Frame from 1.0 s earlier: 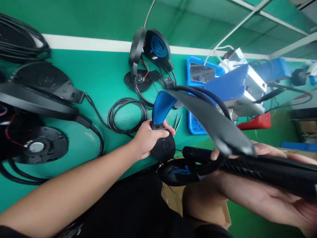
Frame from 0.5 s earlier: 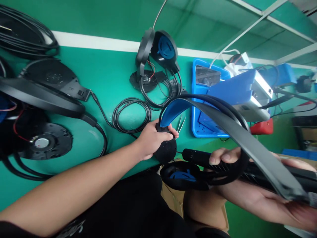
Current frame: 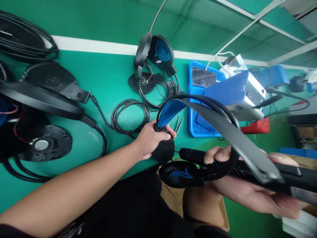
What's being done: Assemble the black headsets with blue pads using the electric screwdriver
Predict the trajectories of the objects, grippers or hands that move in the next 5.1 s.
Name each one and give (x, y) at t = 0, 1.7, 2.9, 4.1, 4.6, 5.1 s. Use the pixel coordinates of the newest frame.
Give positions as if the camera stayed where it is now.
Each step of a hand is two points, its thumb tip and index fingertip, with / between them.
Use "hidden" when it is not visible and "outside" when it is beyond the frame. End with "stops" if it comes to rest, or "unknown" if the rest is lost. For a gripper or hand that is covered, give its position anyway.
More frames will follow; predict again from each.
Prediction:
black headset with blue-padded band: (196, 129) (158, 119) (171, 120) (160, 119) (161, 120) (164, 120)
black electric screwdriver: (253, 171) outside hidden outside outside outside
left hand: (172, 138)/(169, 132) (167, 125)/(159, 120) (161, 120)/(156, 118) (161, 121)/(158, 121) (164, 123)/(158, 121) (163, 125)/(157, 121)
right hand: (305, 192)/(277, 163) outside outside/(289, 181) outside outside outside

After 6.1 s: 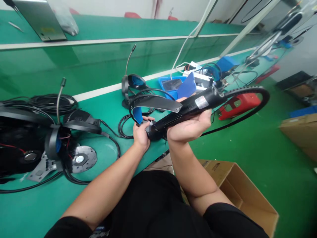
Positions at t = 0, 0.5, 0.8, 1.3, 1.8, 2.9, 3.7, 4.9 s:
black headset with blue-padded band: (151, 109) (151, 111) (150, 111) (157, 111) hidden (115, 127) (156, 184) (169, 161)
black electric screwdriver: (187, 111) (179, 116) (178, 116) (263, 131) (197, 99) (193, 88) stops
black oval earcup cover: (161, 157) (161, 157) (161, 157) (161, 157) (161, 157) (178, 153) (174, 167) (142, 157)
left hand: (149, 123)/(146, 120) (147, 123)/(145, 121) (147, 123)/(145, 121) (148, 117)/(146, 117) unknown
right hand: (208, 111)/(192, 93) (199, 118)/(191, 94) (196, 122)/(191, 94) (304, 135)/(278, 114) (212, 96)/(199, 95) (180, 146)/(178, 142) (174, 164)/(167, 159) (173, 149)/(173, 144)

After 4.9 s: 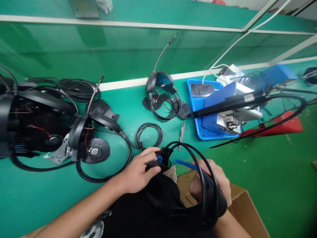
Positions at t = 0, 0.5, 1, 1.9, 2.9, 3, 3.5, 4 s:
black headset with blue-padded band: (186, 185) (178, 188) (182, 194) (181, 178) (187, 183) (186, 182) (187, 181) (187, 186)
black oval earcup cover: (153, 165) (152, 168) (158, 167) (155, 160) (157, 162) (157, 161) (158, 160) (156, 155)
left hand: (160, 167)/(155, 171) (156, 175)/(156, 175) (162, 171)/(160, 171) (160, 163)/(160, 163) (159, 164)/(163, 161) (160, 165)/(162, 163) (160, 164)/(162, 162) (158, 163)/(171, 154)
right hand: (192, 172)/(193, 167) (181, 175)/(178, 170) (184, 178)/(179, 168) (197, 178)/(208, 167) (189, 214)/(180, 207) (189, 188)/(179, 183) (190, 155)/(190, 155) (182, 168)/(180, 171)

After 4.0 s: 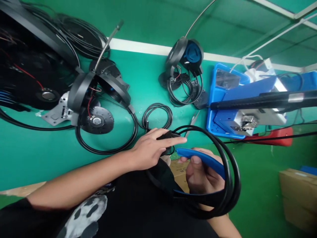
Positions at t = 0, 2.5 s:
left hand: (164, 147)/(181, 140) (168, 152)/(168, 154)

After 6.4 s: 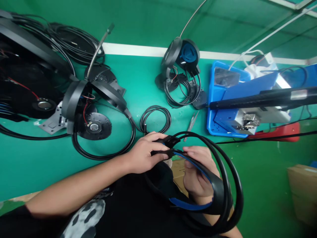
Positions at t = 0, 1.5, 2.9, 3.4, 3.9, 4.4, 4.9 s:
black headset with blue-padded band: (196, 182) (197, 177) (198, 174) (198, 173) (198, 172) stops
black oval earcup cover: (161, 151) (159, 160) (162, 147) stops
left hand: (168, 156)/(172, 154) (161, 147)/(171, 148) (161, 146)/(167, 139) (164, 148)/(167, 138) (162, 147)/(167, 138) stops
right hand: (181, 160)/(184, 157) (179, 172)/(180, 167) (175, 149)/(177, 143) (179, 149)/(178, 142) (173, 145)/(176, 147) (172, 144)/(173, 138) (173, 146)/(175, 144)

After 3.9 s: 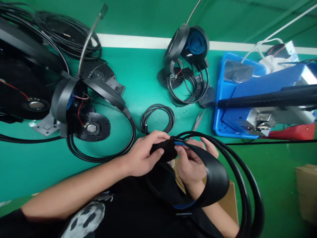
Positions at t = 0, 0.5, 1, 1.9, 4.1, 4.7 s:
black headset with blue-padded band: (203, 180) (204, 179) (204, 179) (203, 180) (207, 178) (200, 188)
left hand: (164, 151)/(169, 141) (163, 151)/(170, 141) (162, 150)/(170, 141) (165, 145)/(170, 140) (170, 155)/(174, 135) (172, 157)/(172, 145)
right hand: (176, 148)/(180, 150) (175, 147)/(176, 140) (176, 149)/(178, 147) (183, 149)/(183, 146) (175, 148)/(175, 146) unknown

